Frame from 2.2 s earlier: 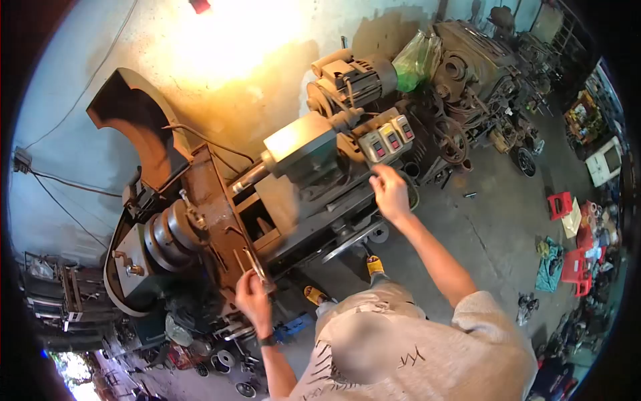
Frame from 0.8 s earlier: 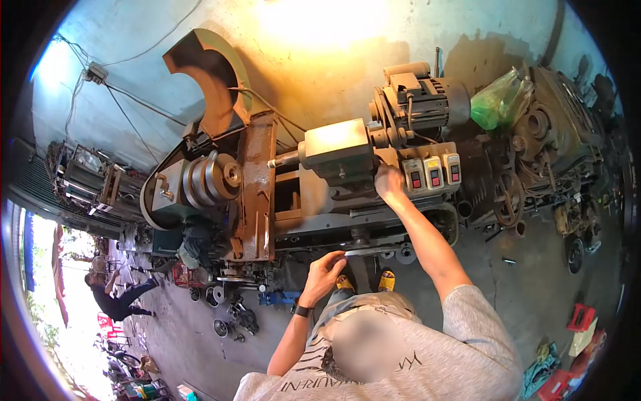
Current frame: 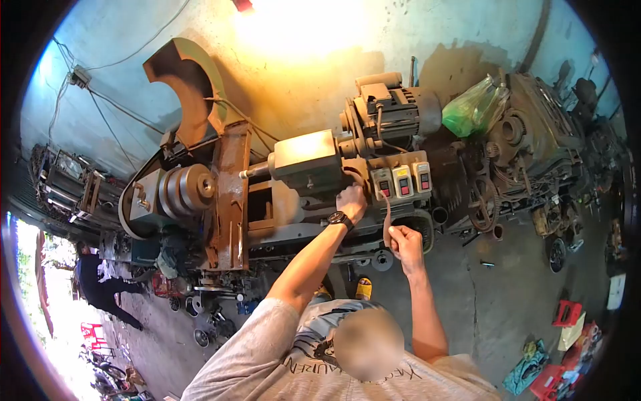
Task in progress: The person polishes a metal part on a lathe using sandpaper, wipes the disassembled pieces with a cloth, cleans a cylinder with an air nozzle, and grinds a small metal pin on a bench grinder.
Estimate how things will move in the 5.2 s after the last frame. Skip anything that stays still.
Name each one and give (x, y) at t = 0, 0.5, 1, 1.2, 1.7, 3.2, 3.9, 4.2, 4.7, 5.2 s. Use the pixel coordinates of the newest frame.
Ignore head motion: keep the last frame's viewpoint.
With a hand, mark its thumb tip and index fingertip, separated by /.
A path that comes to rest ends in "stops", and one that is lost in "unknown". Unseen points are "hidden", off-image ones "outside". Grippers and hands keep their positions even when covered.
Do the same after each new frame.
brown sandpaper strip: (388, 219) (287, 220) (274, 256) (289, 261) (249, 245) (232, 224) (236, 223) (241, 213) (219, 188) (208, 186)
left hand: (361, 194)/(356, 193) (291, 244)/(293, 244) (274, 259)/(268, 252) (282, 265)/(281, 254) (244, 267)/(240, 259) (228, 250)/(224, 249) (231, 248)/(227, 251) (205, 234)/(205, 236) (141, 198)/(131, 195) (142, 193)/(134, 189)
right hand: (392, 229)/(388, 239) (352, 189)/(358, 193) (320, 235)/(317, 238) (297, 234)/(289, 235) (240, 250)/(240, 227) (231, 225)/(232, 221) (230, 217)/(232, 222) (231, 201)/(231, 204) (218, 185)/(216, 183) (213, 191)/(207, 184)

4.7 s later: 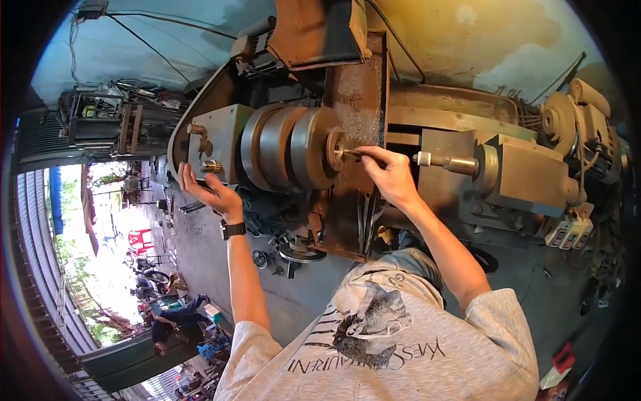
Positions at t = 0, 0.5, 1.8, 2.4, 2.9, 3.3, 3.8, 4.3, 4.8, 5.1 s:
brown sandpaper strip: (367, 162) (347, 158) (376, 180) (374, 176) (374, 176) (373, 178) (372, 178) (377, 194) (390, 199) (387, 203)
left hand: (205, 173)/(185, 165) (207, 163)/(189, 152) (211, 158)/(194, 148) stops
right hand: (364, 157)/(358, 150) (353, 165)/(342, 151) (357, 170)/(333, 157) (355, 169)/(333, 158) (350, 166)/(332, 158) (350, 168)/(336, 162) (350, 167)/(336, 163) (368, 175)/(354, 150) (374, 161)/(361, 161) (362, 157)/(355, 159)

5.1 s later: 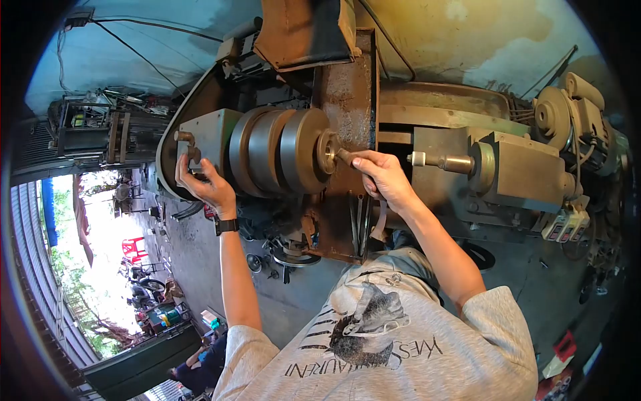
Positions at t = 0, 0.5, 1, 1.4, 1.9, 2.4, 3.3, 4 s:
brown sandpaper strip: (382, 206) (337, 154) (343, 165) (377, 198) stops
right hand: (354, 160)/(347, 161) (345, 159)/(338, 146) (349, 172)/(333, 154) (344, 173)/(324, 156) stops

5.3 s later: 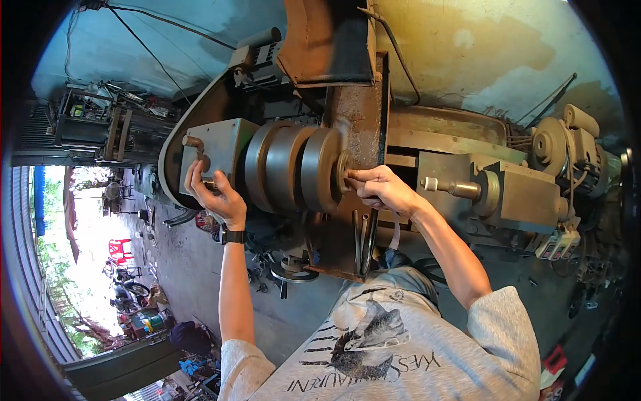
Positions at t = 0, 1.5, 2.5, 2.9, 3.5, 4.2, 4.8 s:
brown sandpaper strip: (395, 219) (392, 219) (422, 247) (386, 266) (385, 251) (403, 235) (389, 223)
right hand: (362, 192)/(340, 179) (359, 192)/(339, 176) (418, 232)/(400, 226) (380, 260)/(366, 262) (429, 234)/(426, 229) (387, 196)/(378, 191) (367, 177)/(360, 171)

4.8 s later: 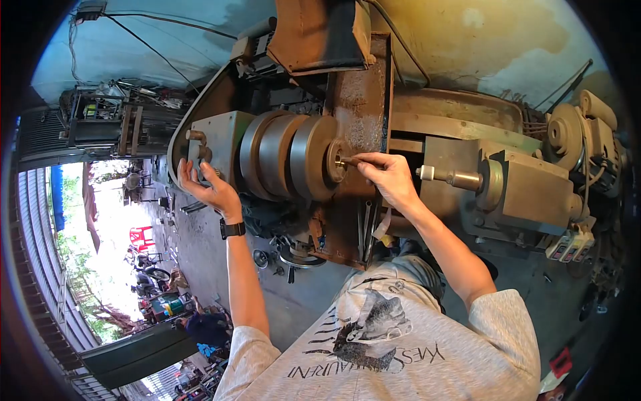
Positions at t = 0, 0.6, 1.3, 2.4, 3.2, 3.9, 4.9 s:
brown sandpaper strip: (385, 213) (349, 168) (368, 211) (374, 208) (354, 215) (550, 269) (545, 244)
left hand: (203, 162)/(184, 160) (204, 159)/(187, 158) (204, 158)/(190, 157) (205, 158)/(192, 157) (202, 164)/(185, 162) (374, 293)/(383, 282) (338, 289)/(345, 282)
right hand: (360, 165)/(355, 158) (355, 174)/(344, 161) (355, 181)/(334, 163) (355, 180)/(334, 168) (359, 183)/(348, 162) (546, 275)/(551, 274) (548, 247)/(551, 240)

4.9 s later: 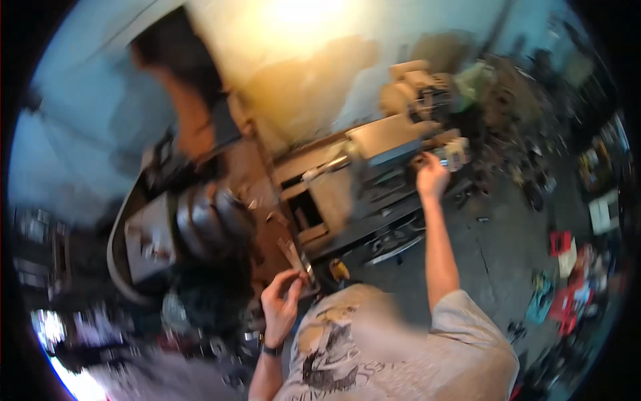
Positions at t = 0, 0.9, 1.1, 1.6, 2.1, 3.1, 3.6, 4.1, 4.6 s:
silver wrench: (297, 259) (297, 259) (297, 259) (316, 251) (312, 251) (287, 231) (273, 218) (286, 217) (264, 211)
left hand: (300, 282)/(301, 273) (285, 277)/(280, 273) (286, 271)/(280, 264) (291, 274)/(281, 262) (264, 272)/(261, 263) (194, 179)/(190, 187) (187, 188)/(178, 187) (185, 200)/(177, 197) (241, 203)/(231, 191)
right hand: (424, 161)/(423, 157) (284, 237)/(285, 237) (283, 243)/(285, 235) (306, 257)/(305, 254) (303, 244)/(303, 252) (276, 235)/(273, 222) (264, 230)/(268, 222) (279, 228)/(277, 208) (260, 229)/(263, 221)

